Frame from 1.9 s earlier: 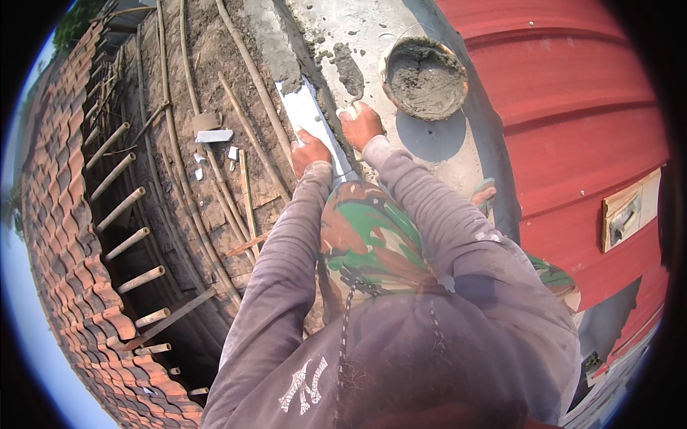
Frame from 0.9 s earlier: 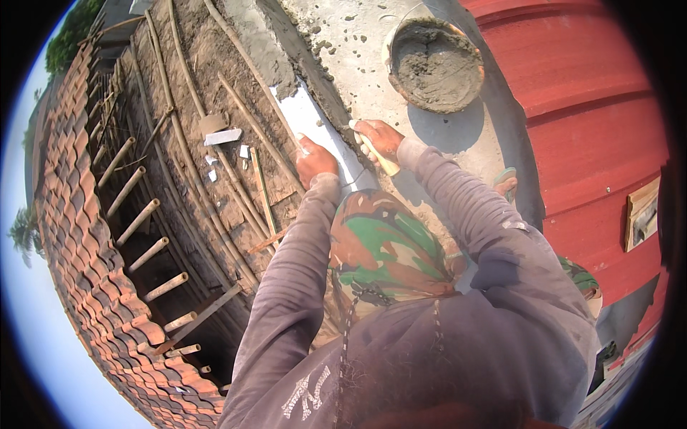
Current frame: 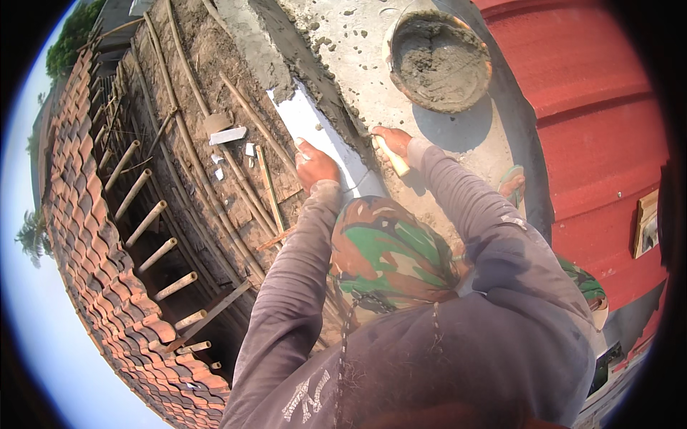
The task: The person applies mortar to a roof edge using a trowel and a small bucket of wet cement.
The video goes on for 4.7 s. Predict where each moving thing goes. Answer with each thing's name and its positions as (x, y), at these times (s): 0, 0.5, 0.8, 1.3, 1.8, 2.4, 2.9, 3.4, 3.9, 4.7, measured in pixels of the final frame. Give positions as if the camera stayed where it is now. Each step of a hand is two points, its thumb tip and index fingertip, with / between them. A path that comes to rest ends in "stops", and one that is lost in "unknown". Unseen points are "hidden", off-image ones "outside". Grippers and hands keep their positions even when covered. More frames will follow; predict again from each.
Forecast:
pointed steel trowel with wooden handle: (363, 135) (349, 92) (338, 89) (370, 158) (380, 167) (402, 180) (435, 150) (445, 79) (429, 94) (360, 143)
right hand: (371, 128)/(376, 145) (356, 86)/(360, 102) (345, 90)/(353, 101) (380, 148)/(386, 166) (384, 158)/(390, 172) (412, 175)/(418, 188) (452, 168)/(459, 167) (443, 87)/(453, 99) (430, 114)/(425, 124) (371, 137)/(374, 155)

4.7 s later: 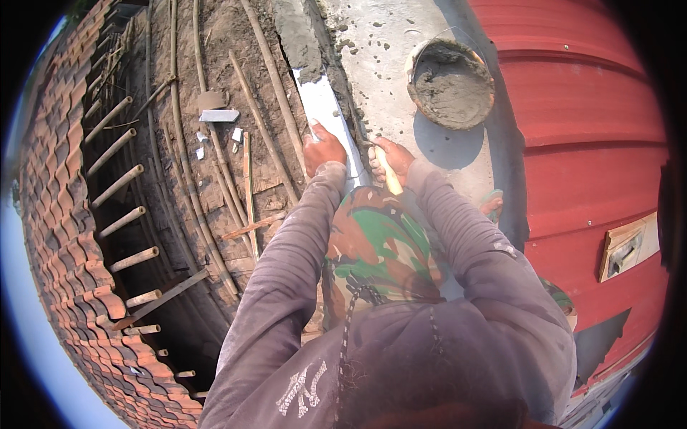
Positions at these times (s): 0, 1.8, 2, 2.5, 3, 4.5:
pointed steel trowel with wooden handle: (363, 142) (359, 134) (373, 172) (360, 101) (390, 196) (411, 157)
right hand: (373, 138)/(374, 156) (367, 135)/(371, 154) (380, 170)/(383, 186) (362, 100)/(365, 111) (398, 195)/(399, 202) (392, 185)/(402, 175)

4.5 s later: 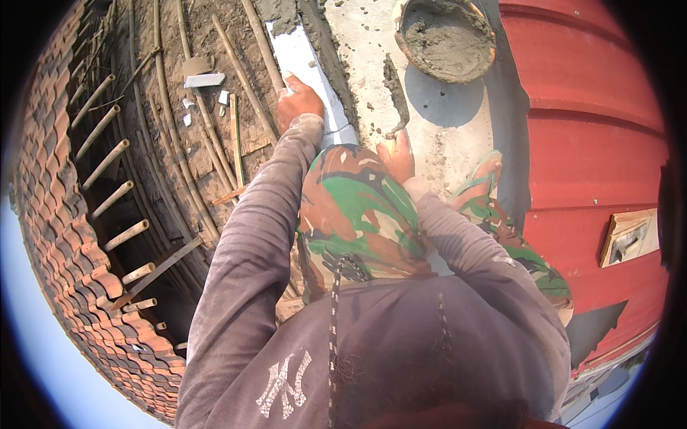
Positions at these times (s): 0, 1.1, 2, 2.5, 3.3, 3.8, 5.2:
pointed steel trowel with wooden handle: (399, 113) hidden (446, 66) (454, 77) (360, 135) (363, 147) (357, 121)
right hand: (379, 143)/(391, 132) (379, 175)/(378, 176) (447, 68)/(452, 81) (429, 106)/(428, 111) (370, 132)/(371, 149) (370, 157)/(367, 162) (366, 118)/(370, 134)

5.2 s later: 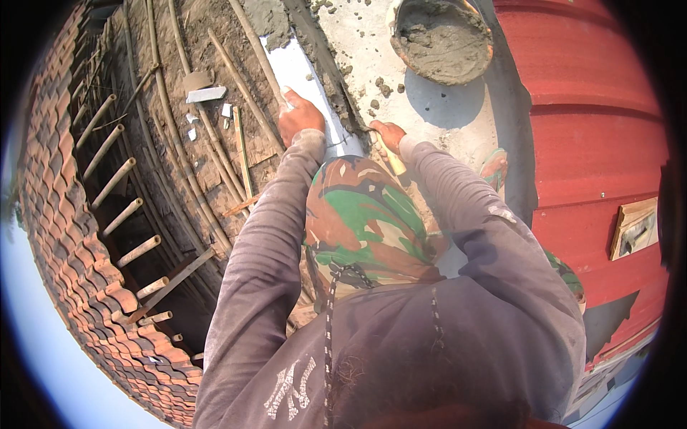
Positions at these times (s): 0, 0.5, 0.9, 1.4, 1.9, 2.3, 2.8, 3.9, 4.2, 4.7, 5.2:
pointed steel trowel with wooden handle: (361, 128) (365, 152) (387, 176) (370, 153) (355, 119) (360, 140) (465, 50) (346, 77) (381, 117) (336, 78) (368, 143)
right hand: (370, 123)/(374, 140) (374, 164)/(376, 170) (395, 179)/(397, 187) (377, 146)/(381, 162) (362, 115)/(367, 131) (369, 150)/(372, 150) (464, 66)/(477, 67) (354, 105)/(365, 97) (395, 121)/(389, 136) (348, 76)/(352, 94) (380, 139)/(379, 151)

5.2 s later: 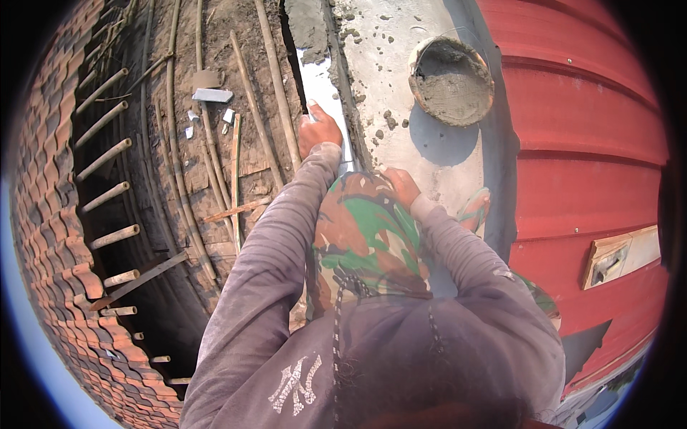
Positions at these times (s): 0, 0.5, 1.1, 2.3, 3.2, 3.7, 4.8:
pointed steel trowel with wooden handle: (370, 168) (370, 174) (364, 140) (353, 114) (381, 134) (445, 94) (367, 85)
right hand: (383, 166)/(379, 178) (381, 178)/(378, 185) (369, 139)/(371, 156) (360, 113)/(363, 129) (397, 145)/(398, 158) (446, 100)/(453, 109) (369, 89)/(365, 97)

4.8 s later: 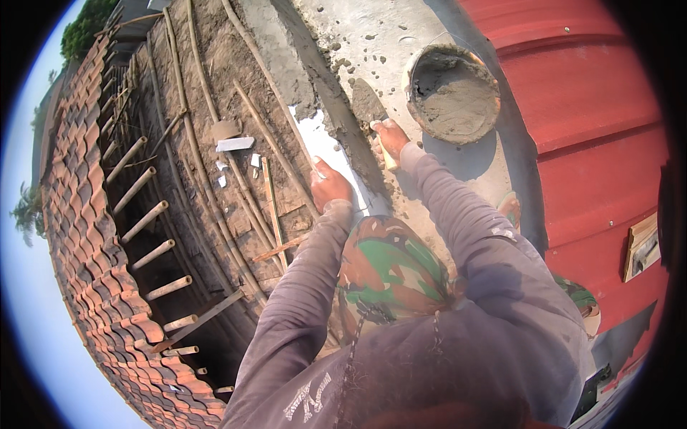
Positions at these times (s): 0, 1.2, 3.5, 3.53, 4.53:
pointed steel trowel with wooden handle: (371, 116) (373, 140) (342, 162) (343, 159) (373, 142)
left hand: (317, 158)/(318, 168) (319, 156)/(321, 168) (351, 207)/(360, 204) (349, 207)/(357, 206) (349, 214)/(358, 212)
right hand: (374, 120)/(373, 128) (387, 136)/(379, 149) (343, 190)/(357, 174) (341, 190)/(355, 174) (390, 150)/(400, 125)

